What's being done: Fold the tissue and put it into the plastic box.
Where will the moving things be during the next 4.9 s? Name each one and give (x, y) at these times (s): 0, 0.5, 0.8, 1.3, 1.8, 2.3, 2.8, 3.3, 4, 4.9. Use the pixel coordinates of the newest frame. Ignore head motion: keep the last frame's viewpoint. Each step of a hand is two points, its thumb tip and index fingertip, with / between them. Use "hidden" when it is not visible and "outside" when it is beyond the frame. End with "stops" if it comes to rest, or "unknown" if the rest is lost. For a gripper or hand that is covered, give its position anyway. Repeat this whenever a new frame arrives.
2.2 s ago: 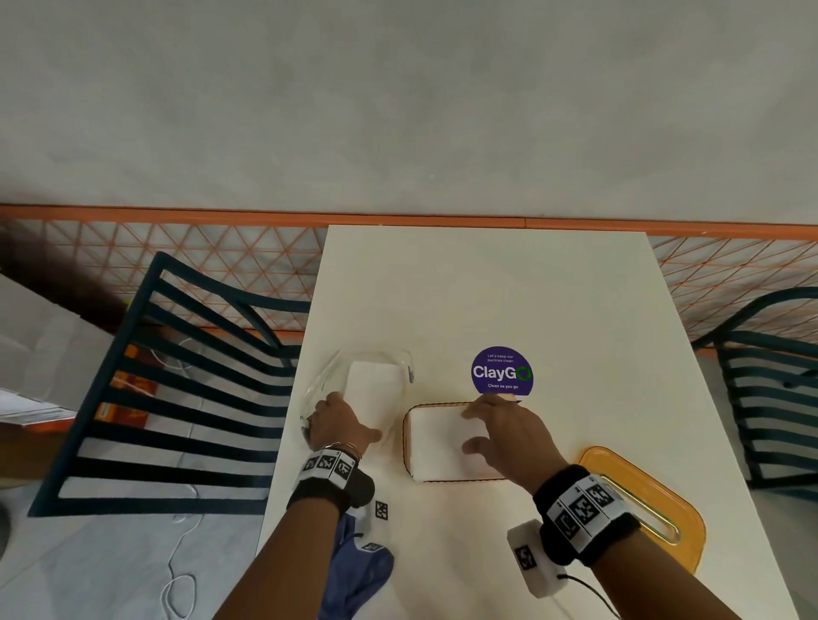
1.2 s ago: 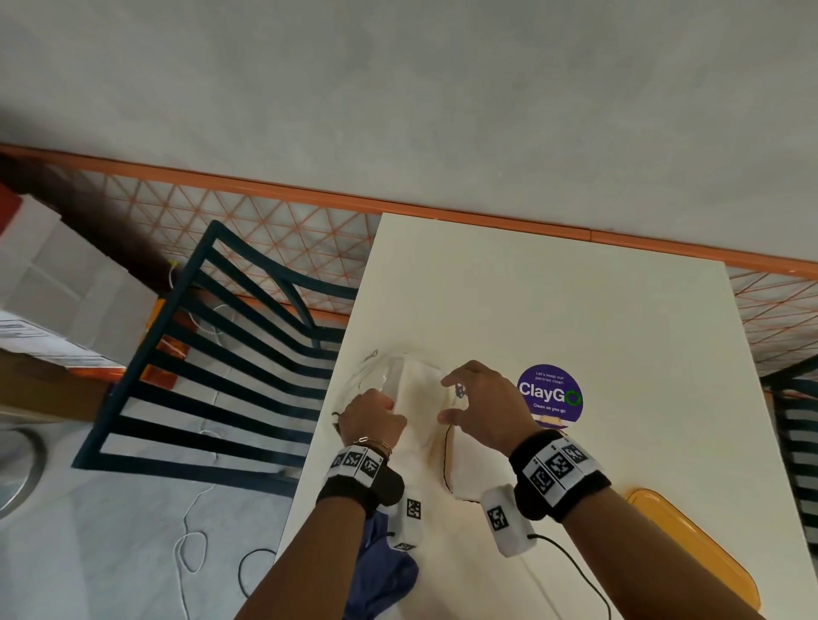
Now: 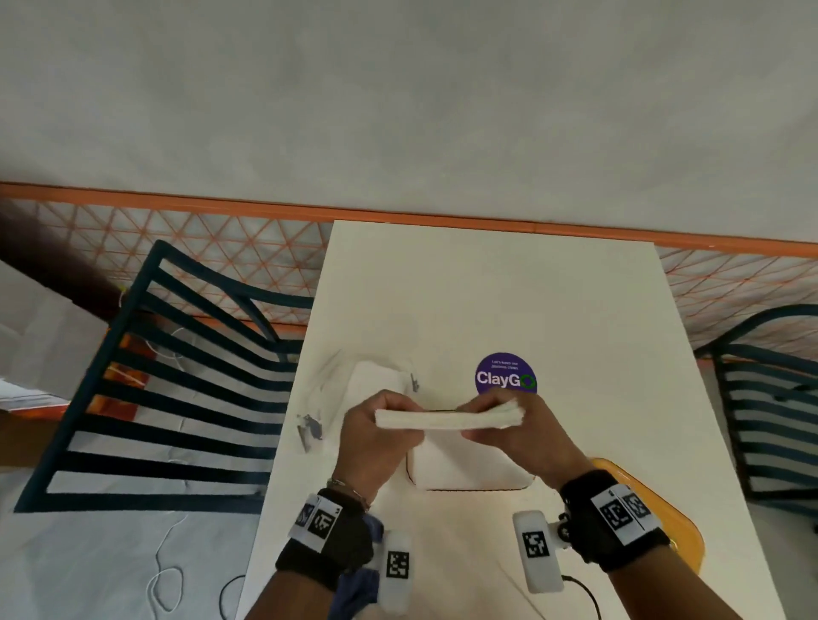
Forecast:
white tissue stack: (447, 419) (475, 443) (474, 438) (479, 454) (473, 449) stops
left hand: (423, 432)/(420, 417) (458, 455)/(449, 430) (441, 446)/(439, 422) (449, 455)/(440, 433) (446, 444)/(427, 410) (452, 448)/(427, 401) (449, 434)/(425, 404) (439, 463)/(416, 419) (428, 475)/(433, 463) (426, 466)/(437, 449)
right hand: (465, 435)/(467, 416) (491, 456)/(493, 428) (515, 443)/(512, 420) (522, 436)/(523, 407) (516, 428)/(516, 417) (515, 417)/(522, 422) (513, 434)/(521, 428) (515, 493)/(517, 445) (527, 484)/(509, 483) (528, 474)/(510, 477)

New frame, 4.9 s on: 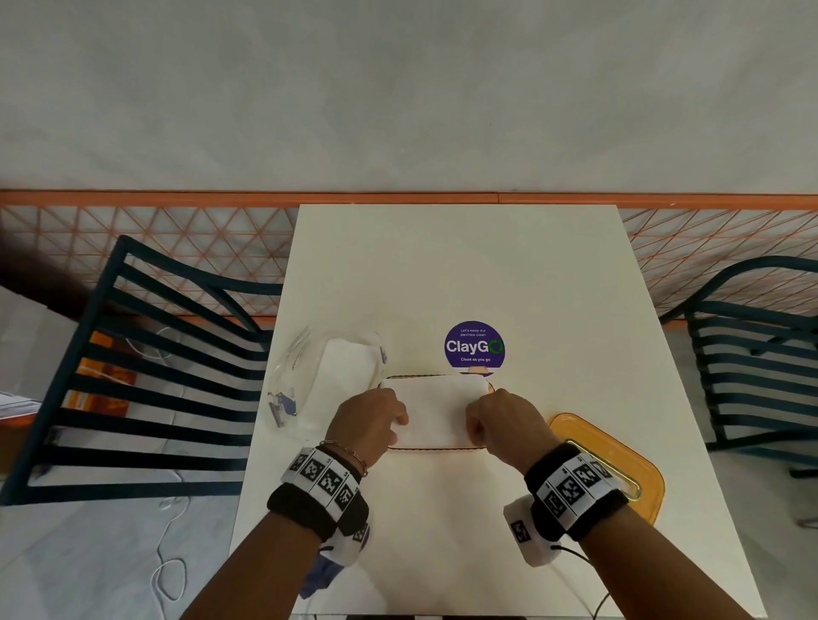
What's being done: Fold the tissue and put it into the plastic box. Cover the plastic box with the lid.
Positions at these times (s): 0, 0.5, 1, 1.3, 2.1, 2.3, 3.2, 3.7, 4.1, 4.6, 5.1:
white tissue stack: (435, 410) (436, 410) (439, 410) (440, 412) (442, 410) (441, 409) (443, 410) (442, 412) (442, 410) (443, 399) (466, 401)
left hand: (394, 430)/(405, 414) (414, 410)/(412, 370) (419, 414)/(418, 366) (421, 406)/(419, 373) (416, 407)/(416, 401) (419, 401)/(418, 388) (416, 409)/(419, 402) (414, 427)/(415, 423) (412, 393)/(406, 401) (442, 431)/(449, 419) (451, 417)/(440, 414)
right hand: (491, 429)/(475, 434) (460, 408)/(460, 367) (464, 406)/(460, 380) (466, 406)/(465, 388) (469, 407)/(467, 386) (466, 401)/(463, 395) (469, 408)/(468, 398) (470, 419)/(467, 414) (464, 404)/(467, 402) (456, 398)/(473, 399) (471, 410)/(483, 384)

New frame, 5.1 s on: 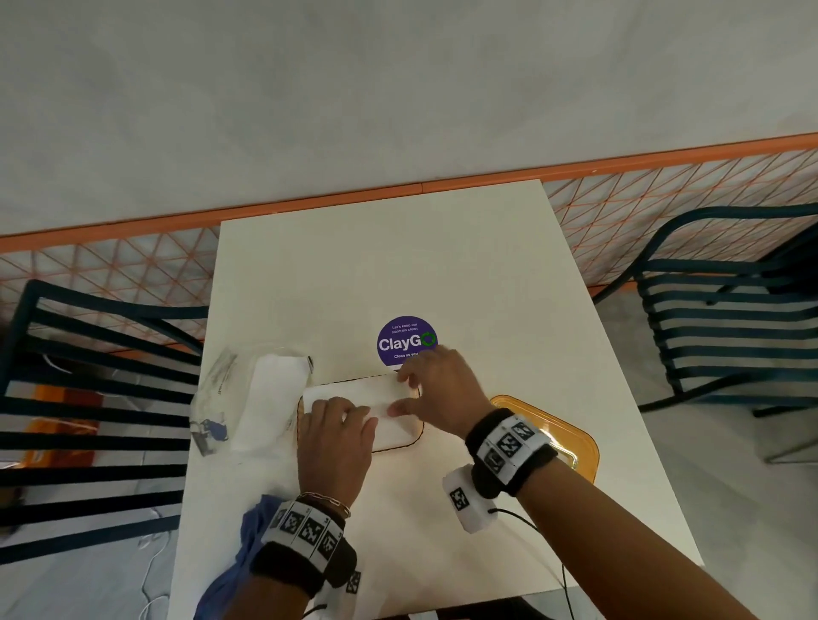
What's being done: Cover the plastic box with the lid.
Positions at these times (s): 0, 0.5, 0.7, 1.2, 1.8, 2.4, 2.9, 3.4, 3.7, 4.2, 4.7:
white tissue stack: (371, 404) (366, 406) (365, 407) (353, 413) (337, 421) (337, 421) (337, 421) (370, 417) (370, 416) (379, 410) (399, 367)
orange slotted lid: (552, 440) (525, 439) (526, 437) (358, 382) (350, 415) (345, 421) (369, 421) (375, 419) (375, 419) (375, 419) (397, 376)
clear orange plastic box: (363, 414) (363, 414) (363, 414) (363, 414) (363, 414) (363, 414) (363, 414) (363, 414) (363, 414) (363, 414) (398, 384)
left hand: (370, 420)/(364, 418) (375, 430)/(371, 418) (380, 432)/(372, 419) (375, 438)/(362, 422) (316, 454)/(306, 428) (281, 425)/(290, 423) (312, 427)/(314, 448) (366, 433)/(363, 423) (351, 413)/(350, 411) (323, 400)/(315, 389) (341, 388)/(344, 372)
right hand: (387, 411)/(401, 381) (542, 501)/(553, 406) (535, 499)/(551, 415) (386, 446)/(378, 352) (383, 465)/(363, 376) (378, 473)/(362, 380) (402, 468)/(384, 374) (396, 431)/(393, 418) (398, 409)/(399, 405) (417, 430)/(434, 374) (461, 384)/(455, 379)

